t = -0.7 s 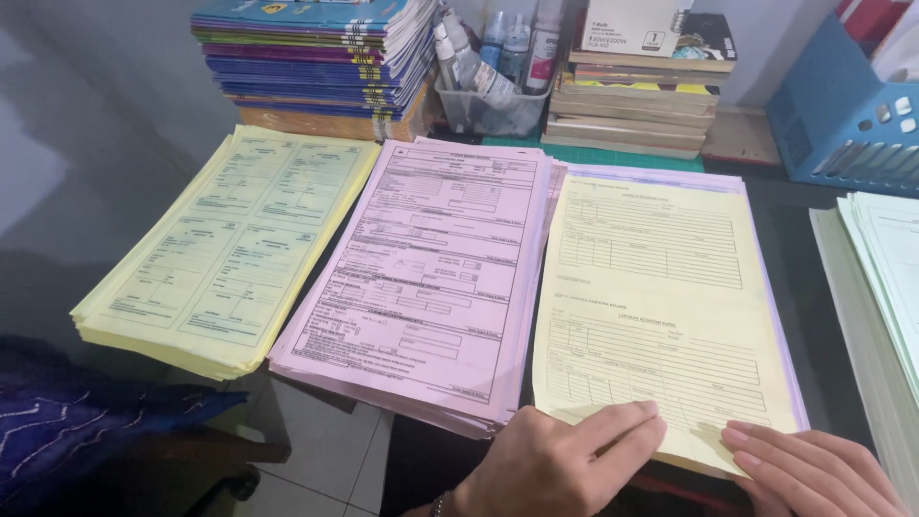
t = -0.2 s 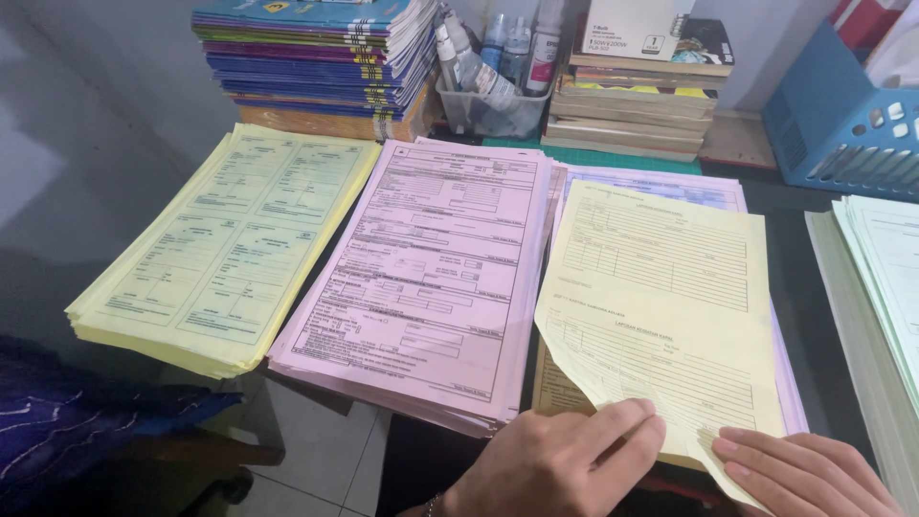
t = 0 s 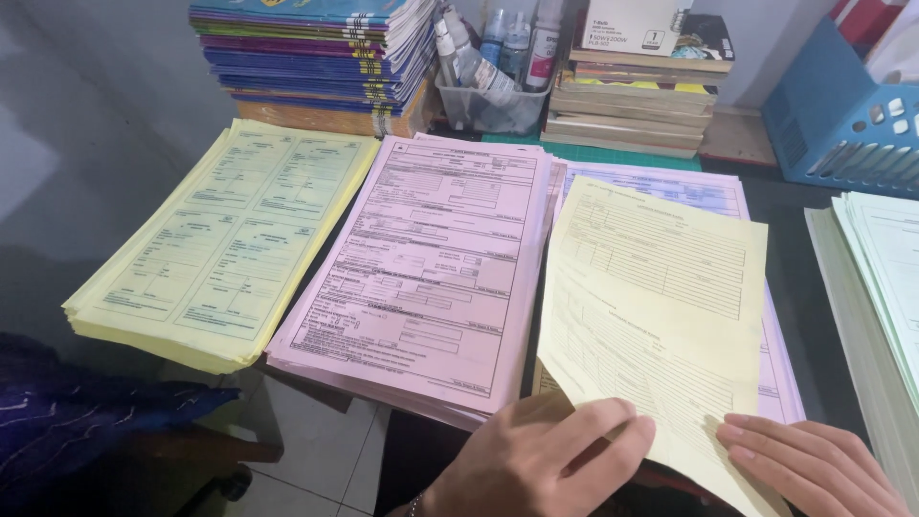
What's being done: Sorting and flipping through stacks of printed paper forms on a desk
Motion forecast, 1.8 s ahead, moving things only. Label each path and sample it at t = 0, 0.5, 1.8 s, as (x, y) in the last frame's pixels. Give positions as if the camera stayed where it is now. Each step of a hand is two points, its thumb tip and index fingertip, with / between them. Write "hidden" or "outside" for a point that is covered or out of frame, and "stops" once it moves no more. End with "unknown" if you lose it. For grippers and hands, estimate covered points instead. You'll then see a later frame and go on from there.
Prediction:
pale yellow printed form sheet: (655, 323) (432, 265) (229, 221)
left hand: (638, 456)/(643, 434) (349, 354)/(355, 339) (164, 325)/(183, 307)
right hand: outside/(720, 448) (676, 464)/(691, 431) (676, 463)/(689, 428)

